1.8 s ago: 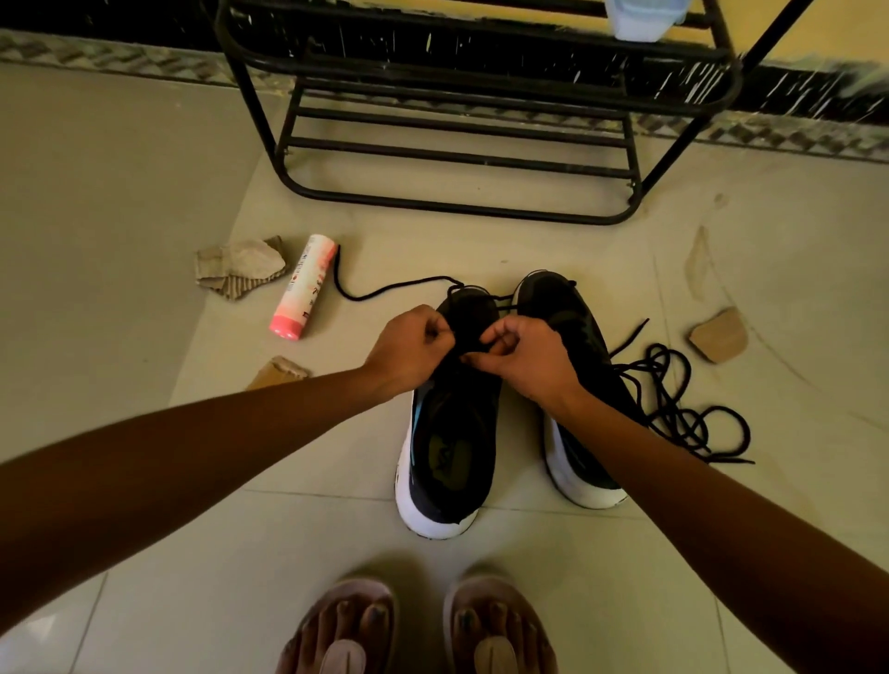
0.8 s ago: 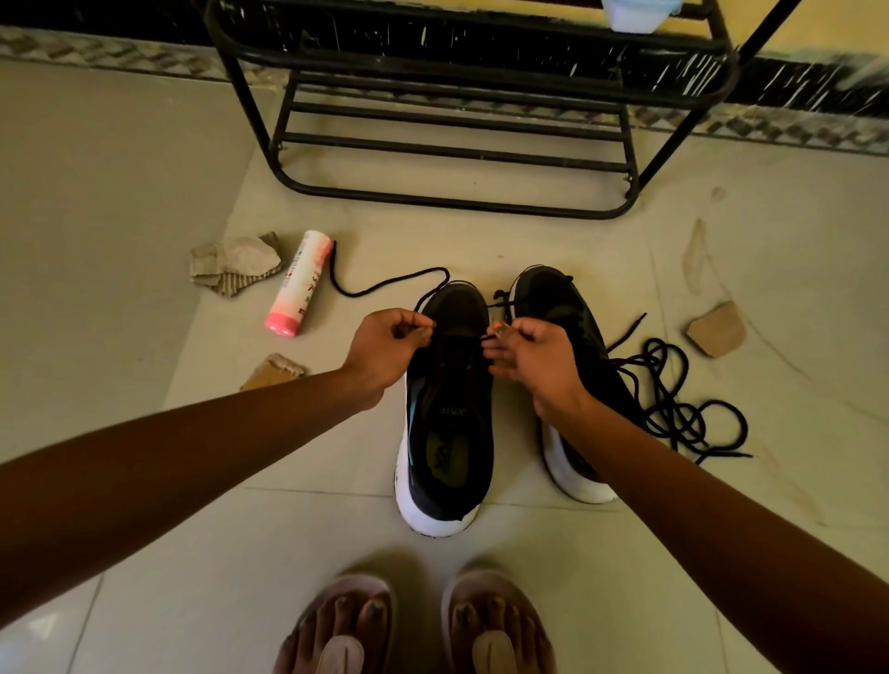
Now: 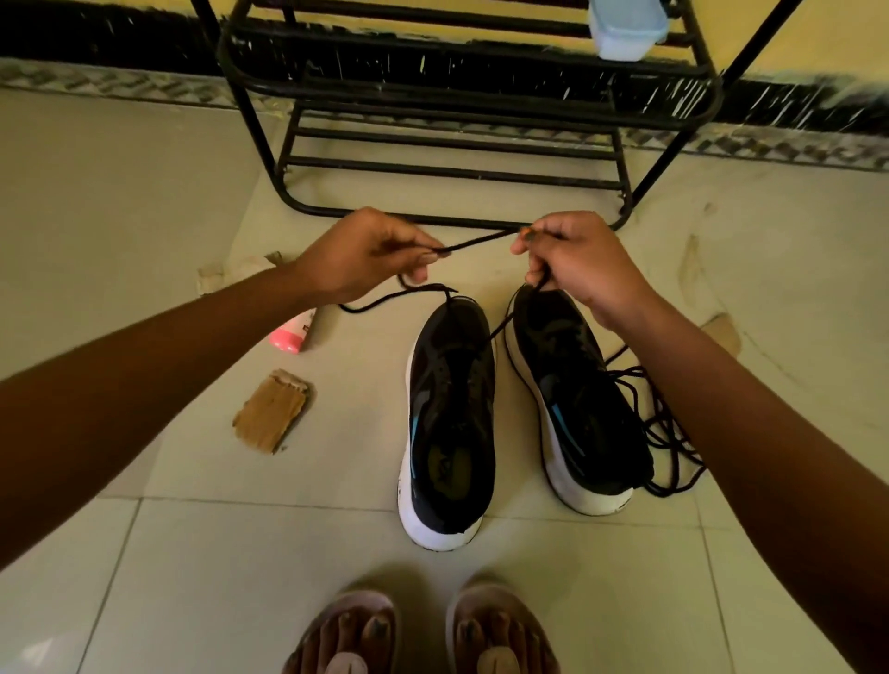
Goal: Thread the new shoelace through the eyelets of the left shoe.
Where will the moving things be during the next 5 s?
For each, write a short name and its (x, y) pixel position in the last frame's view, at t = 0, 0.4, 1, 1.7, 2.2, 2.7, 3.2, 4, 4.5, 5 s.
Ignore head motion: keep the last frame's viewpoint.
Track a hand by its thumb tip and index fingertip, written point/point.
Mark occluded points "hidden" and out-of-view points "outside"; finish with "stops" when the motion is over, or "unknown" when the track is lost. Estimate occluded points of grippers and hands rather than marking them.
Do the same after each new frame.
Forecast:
black sneaker with white sole: (450, 421) (450, 421) (450, 421) (452, 421) (452, 421) (452, 421) (457, 423) (466, 416) stops
black shoelace: (465, 257) (453, 288) (445, 301) (448, 302) (446, 298) (450, 301) (452, 302) (475, 345) (470, 344) (486, 357)
left hand: (429, 256)/(448, 243) (348, 319)/(360, 328) (432, 366)/(431, 350) (437, 351)/(433, 332) (449, 360)/(435, 323) (447, 360)/(426, 334) (470, 426)/(445, 377) (453, 413)/(449, 407) stops
right hand: (523, 229)/(509, 247) (576, 254)/(563, 263) (466, 375)/(477, 349) (462, 371)/(469, 346) (460, 365)/(471, 346) (458, 363)/(472, 345) (475, 362)/(494, 347) (614, 300)/(612, 286) (473, 360)/(477, 345) (543, 362)/(535, 357)

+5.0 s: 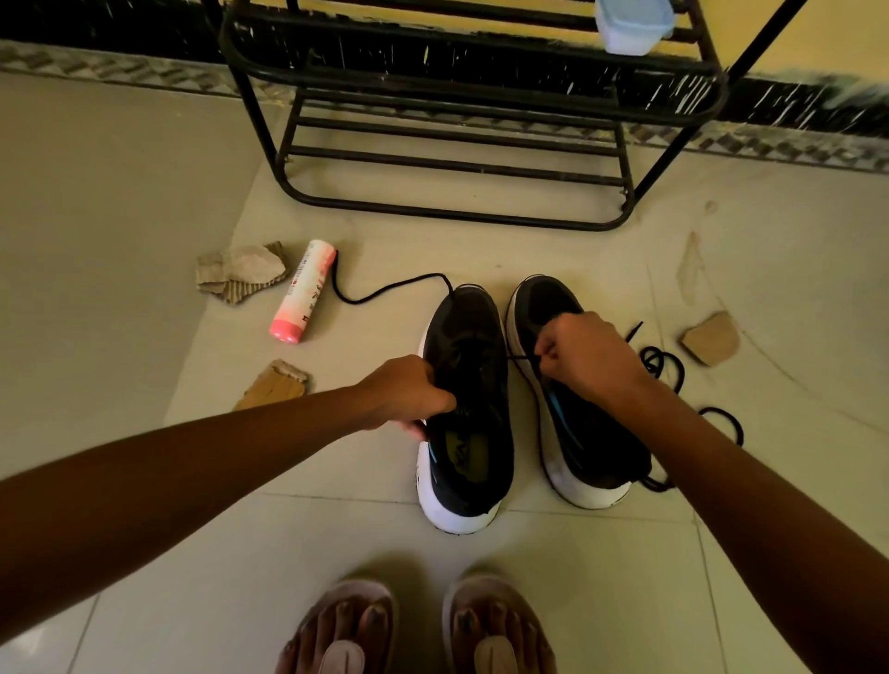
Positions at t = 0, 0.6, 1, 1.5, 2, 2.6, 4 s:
black shoelace: (486, 350) (460, 314) (455, 335) (462, 326) (457, 311) (500, 302) (502, 318)
left hand: (454, 401)/(451, 398) (462, 296)/(485, 259) (459, 332)/(453, 332) (486, 243)/(508, 254) (427, 233)/(462, 231) (451, 324)/(463, 322) (474, 365)/(481, 352)
right hand: (543, 356)/(535, 351) (487, 444)/(476, 449) (467, 410)/(489, 397) (437, 363)/(446, 347) (475, 380)/(487, 397) (544, 320)/(551, 305) (504, 351)/(512, 334)

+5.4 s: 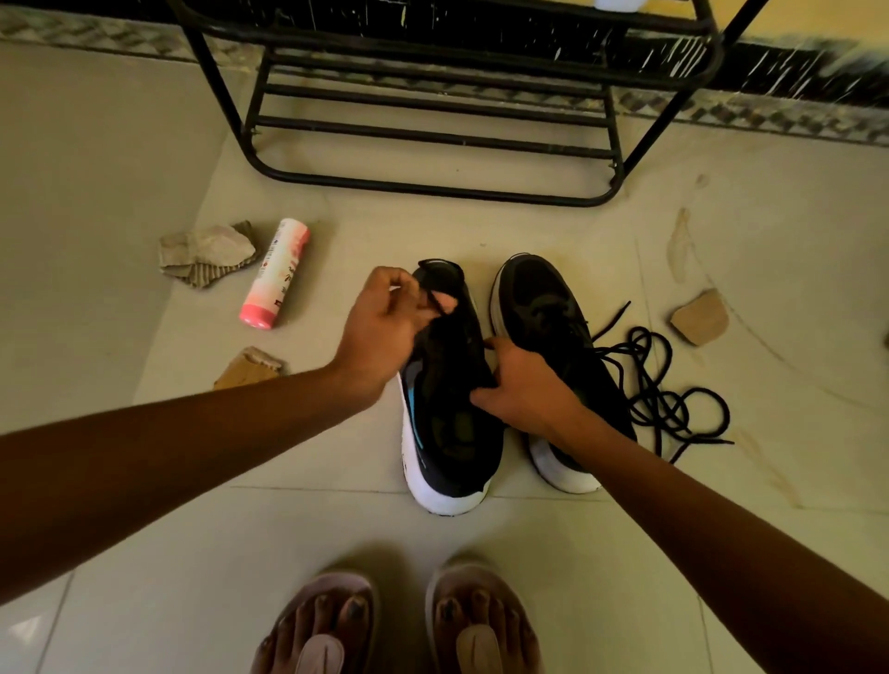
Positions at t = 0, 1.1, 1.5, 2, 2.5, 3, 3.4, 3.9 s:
black shoelace: (442, 310) (462, 333) (407, 392) (384, 367) (435, 318) (406, 295) (445, 336) (435, 348)
left hand: (412, 284)/(420, 294) (449, 345)/(443, 347) (382, 423)/(377, 427) (407, 367)/(403, 368) (451, 246)/(462, 239) (355, 242)/(366, 236) (444, 331)/(456, 302) (405, 328)/(429, 332)
right hand: (465, 390)/(475, 344) (463, 388)/(477, 365) (465, 385)/(477, 369) (462, 390)/(480, 358) (405, 361)/(412, 343) (459, 342)/(457, 356) (442, 350)/(446, 344) (445, 357)/(444, 353)

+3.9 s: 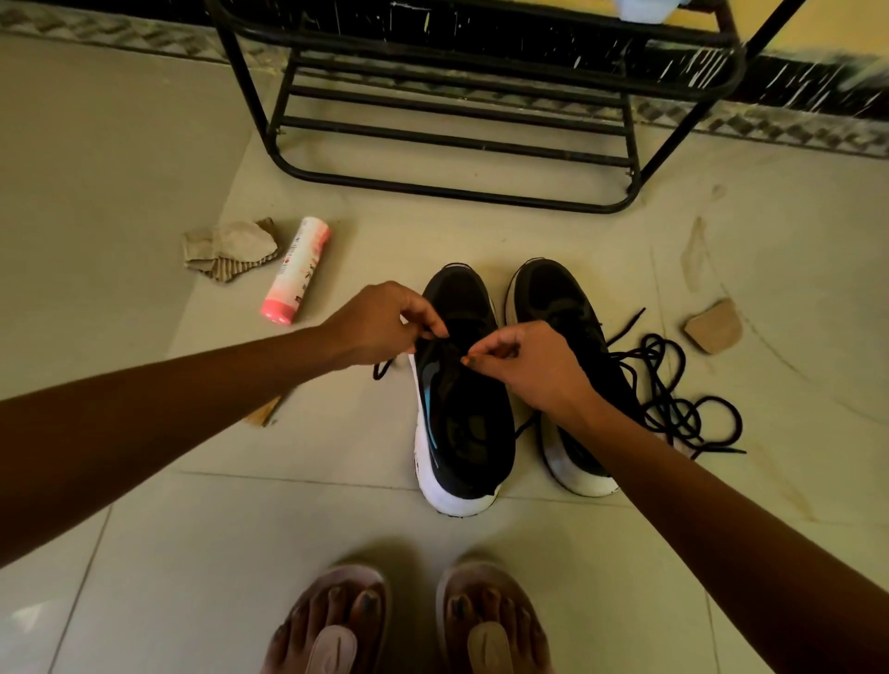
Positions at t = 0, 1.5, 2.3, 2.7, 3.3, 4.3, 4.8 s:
black shoelace: (453, 347) (453, 355) (456, 351) (462, 340) (552, 340) (501, 345) (485, 360)
left hand: (423, 328)/(447, 332) (434, 344)/(434, 322) (438, 348)/(432, 340) (465, 389)/(420, 390) (450, 378)/(419, 400) (451, 380)/(422, 401) (447, 375)/(426, 403)
right hand: (463, 357)/(461, 353) (455, 368)/(451, 349) (463, 362)/(457, 347) (480, 339)/(469, 343) (794, 248)/(789, 245) (506, 351)/(500, 345) (475, 441)/(499, 431)

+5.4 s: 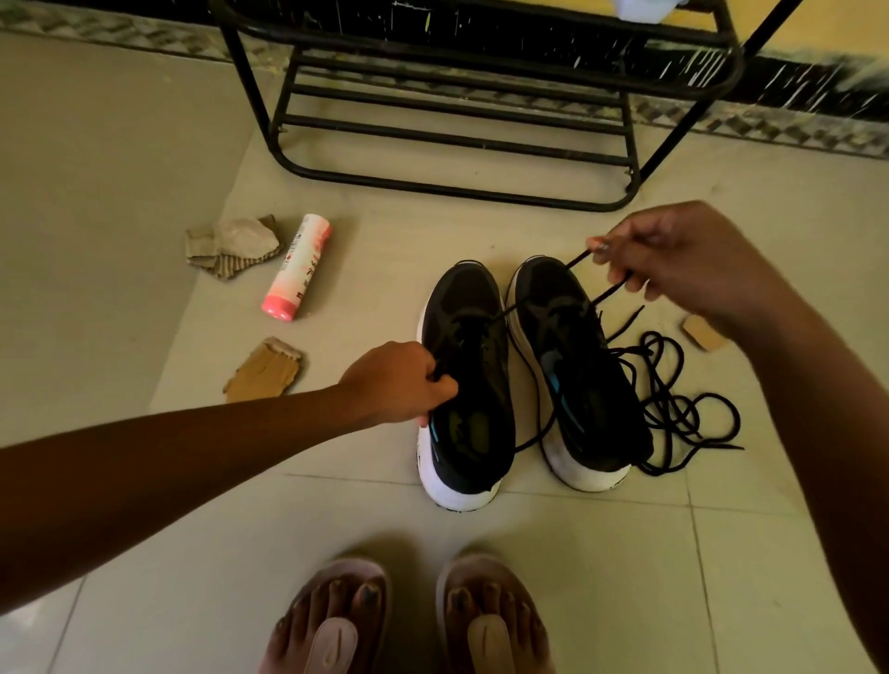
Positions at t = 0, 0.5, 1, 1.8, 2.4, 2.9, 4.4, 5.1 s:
black shoelace: (550, 289) (585, 286) (518, 288) (509, 290) (507, 303) (506, 306) (508, 312) (508, 317)
left hand: (450, 373)/(429, 401) (455, 373)/(426, 401) (523, 339)/(528, 290) (475, 318)/(472, 294) (472, 391)/(475, 332) (489, 370)/(482, 341) (478, 362)/(482, 340) (479, 358)/(483, 340)
right hand: (589, 236)/(586, 258) (717, 213)/(704, 214) (522, 278)/(529, 295) (513, 340)/(512, 327) (489, 346)/(506, 326) (500, 334)/(513, 319) (501, 329)/(524, 316) (498, 332)/(523, 321)

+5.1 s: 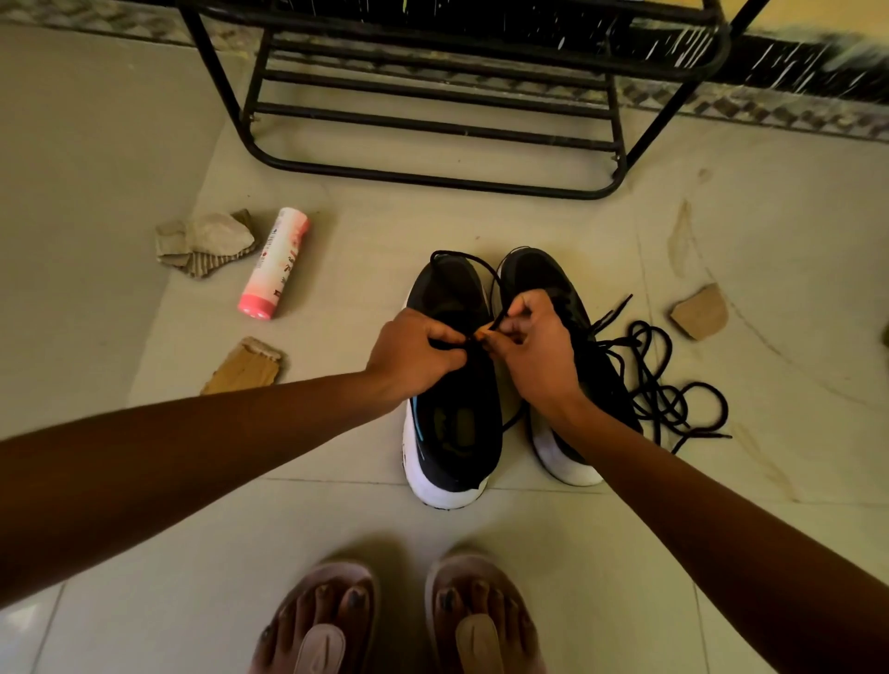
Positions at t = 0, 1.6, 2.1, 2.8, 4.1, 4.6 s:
black shoelace: (493, 311) (409, 418) (438, 377) (445, 365) (449, 340) (453, 270)
left hand: (464, 354)/(468, 335) (395, 511)/(400, 513) (474, 352)/(467, 335) (450, 354)/(450, 361) (445, 331)/(450, 324) (444, 223)/(468, 228)
right hand: (483, 327)/(508, 316) (472, 370)/(493, 346) (477, 374)/(493, 347) (453, 414)/(481, 385) (466, 377)/(482, 359) (449, 393)/(461, 329)

